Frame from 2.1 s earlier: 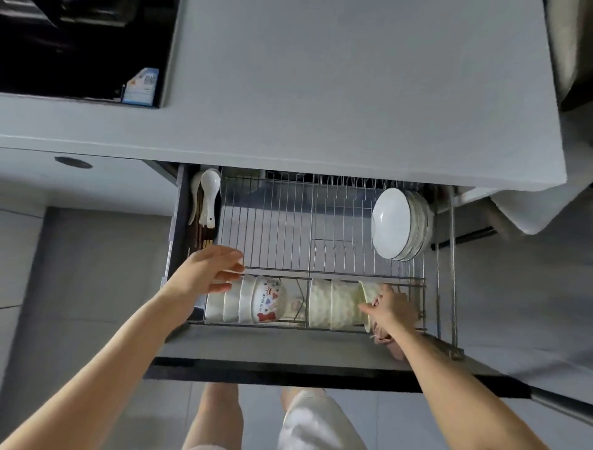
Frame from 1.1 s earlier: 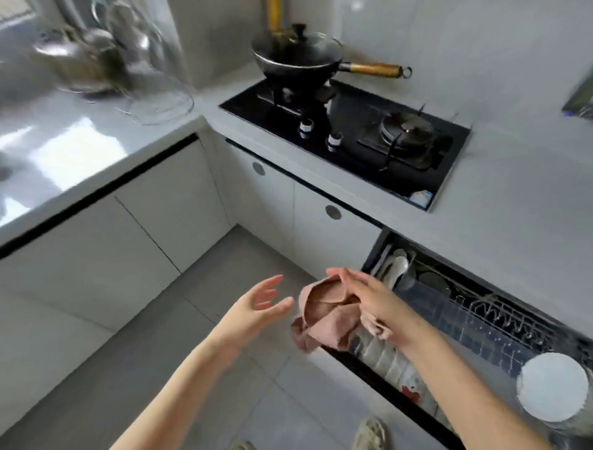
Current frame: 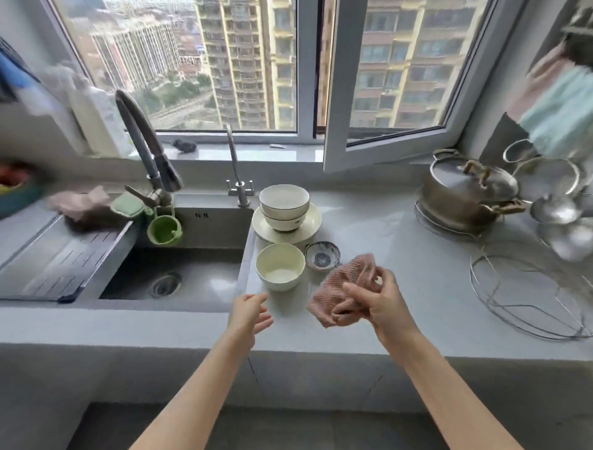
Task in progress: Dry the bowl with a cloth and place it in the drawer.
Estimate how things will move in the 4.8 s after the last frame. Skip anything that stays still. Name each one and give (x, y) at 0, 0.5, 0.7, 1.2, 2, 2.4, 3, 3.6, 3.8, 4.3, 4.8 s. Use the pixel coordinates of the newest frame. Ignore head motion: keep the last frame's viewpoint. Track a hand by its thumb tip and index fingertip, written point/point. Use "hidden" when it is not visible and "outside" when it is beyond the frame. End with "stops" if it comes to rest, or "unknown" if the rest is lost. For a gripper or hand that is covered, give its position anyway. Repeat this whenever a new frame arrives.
pink cloth: (341, 291) (322, 242) (296, 228) (214, 224) (218, 238) (230, 187) (203, 235) (219, 253) (235, 215) (244, 233) (263, 235)
cream textured bowl: (280, 266) (264, 257) (249, 252) (213, 240) (215, 243) (214, 240) (220, 237) (223, 247) (222, 235) (226, 223) (238, 212)
left hand: (268, 293)/(265, 299) (257, 281)/(263, 277) unknown
right hand: (342, 286)/(356, 270) (322, 236)/(324, 226) (296, 222)/(300, 212) (210, 230)/(214, 217) (203, 246)/(199, 242) (236, 185)/(228, 174) (193, 239)/(194, 242) (204, 256)/(214, 259) (231, 213)/(232, 214) (239, 233)/(247, 186) (255, 215)/(254, 218)

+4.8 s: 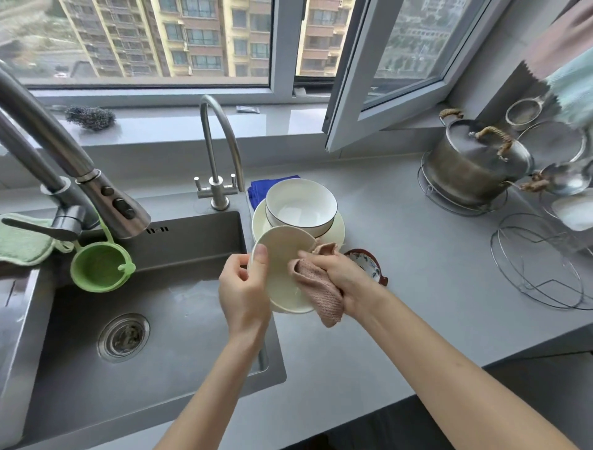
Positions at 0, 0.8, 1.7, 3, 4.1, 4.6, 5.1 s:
pink cloth: (319, 286) (318, 274) (442, 347) hidden hidden hidden hidden
cream textured bowl: (287, 269) (276, 253) (392, 295) outside hidden hidden hidden
left hand: (258, 245)/(262, 269) (248, 250)/(257, 259) (361, 270)/(383, 275) outside unknown
right hand: (294, 255)/(294, 260) (299, 250)/(297, 233) (436, 312)/(438, 292) unknown

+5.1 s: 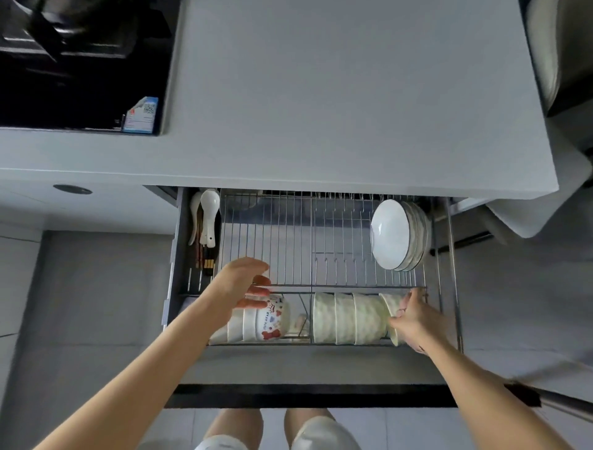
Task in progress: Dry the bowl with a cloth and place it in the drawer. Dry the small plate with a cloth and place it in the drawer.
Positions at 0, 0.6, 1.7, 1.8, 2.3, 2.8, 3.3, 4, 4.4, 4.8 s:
pink cloth: (414, 336) (399, 335) outside outside outside outside outside hidden outside outside
left hand: (265, 268)/(270, 270) (250, 281)/(259, 282) outside outside outside outside outside unknown
right hand: (389, 318)/(409, 304) (368, 313)/(395, 302) outside unknown

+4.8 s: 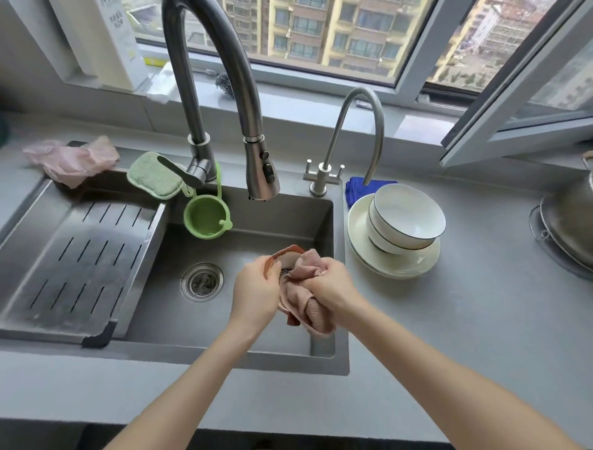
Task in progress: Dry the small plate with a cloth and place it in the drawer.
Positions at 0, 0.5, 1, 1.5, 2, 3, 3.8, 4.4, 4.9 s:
pink cloth: (305, 290) (321, 285) (334, 275) (388, 266) (395, 242) (470, 324) outside hidden hidden
small patterned dish with brown rim: (285, 274) (306, 263) (317, 283) (347, 263) (361, 226) (444, 300) outside hidden hidden
left hand: (278, 260)/(290, 268) (294, 278)/(308, 257) (313, 259)/(311, 276) (344, 260)/(341, 279) (341, 234)/(343, 261) (412, 284)/(404, 299) outside unknown
right hand: (289, 281)/(297, 271) (314, 265)/(320, 261) (328, 259)/(329, 252) (381, 219)/(342, 225) (360, 242)/(366, 240) (434, 318)/(447, 315) outside unknown

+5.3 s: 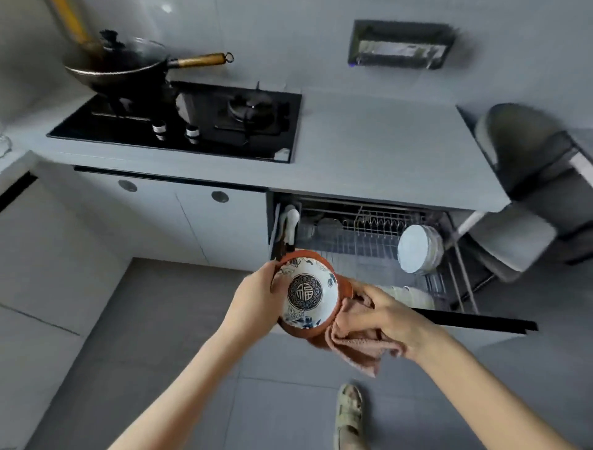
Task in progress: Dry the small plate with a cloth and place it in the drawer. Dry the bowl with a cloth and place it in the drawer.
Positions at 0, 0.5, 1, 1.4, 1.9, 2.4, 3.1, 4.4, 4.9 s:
pink cloth: (359, 340) (447, 282) (345, 263) (329, 277) (334, 263) (267, 220) outside outside outside
small patterned dish with brown rim: (307, 293) (431, 228) (329, 223) (306, 241) (306, 234) hidden hidden hidden hidden
left hand: (284, 266)/(286, 274) (385, 255)/(390, 252) (288, 234)/(293, 231) (272, 243)/(278, 241) (280, 243)/(286, 240) (268, 226)/(258, 224) outside outside outside
right hand: (325, 326)/(322, 294) (416, 251)/(436, 262) (335, 243)/(342, 249) (317, 263)/(326, 264) (329, 250)/(332, 244) (271, 216)/(262, 202) outside outside outside

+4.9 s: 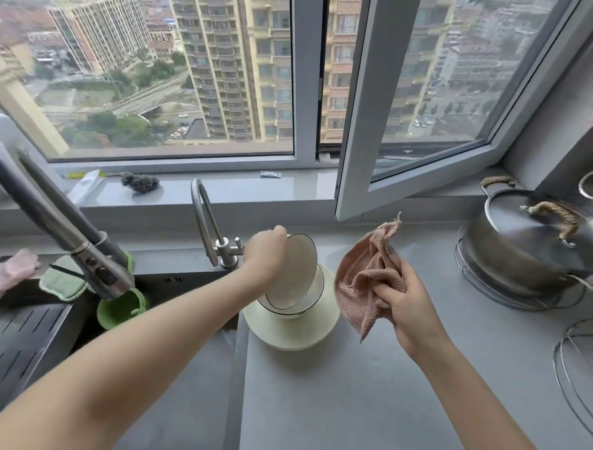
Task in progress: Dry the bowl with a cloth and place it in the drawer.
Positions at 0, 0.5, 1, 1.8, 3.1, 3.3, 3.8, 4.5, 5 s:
pink cloth: (368, 276) (350, 265) (297, 327) (193, 409) (240, 377) (231, 377) (240, 378) (208, 364) (202, 424)
white bowl with dark rim: (291, 271) (292, 269) (270, 317) (174, 424) (141, 406) (134, 402) (157, 388) (171, 361) (173, 403)
left hand: (263, 246)/(275, 241) (255, 249)/(268, 237) (245, 284)/(264, 285) (190, 347)/(217, 375) (183, 348)/(208, 331) (180, 340)/(207, 321) (195, 353)/(221, 317) (192, 295)/(223, 307) (208, 332)/(231, 351)
right hand: (371, 286)/(370, 256) (346, 269)/(346, 233) (291, 369)/(279, 350) (149, 444)/(169, 423) (223, 337)/(269, 289) (223, 345)/(237, 330) (252, 350)/(244, 339) (157, 422)/(181, 347) outside/(196, 437)

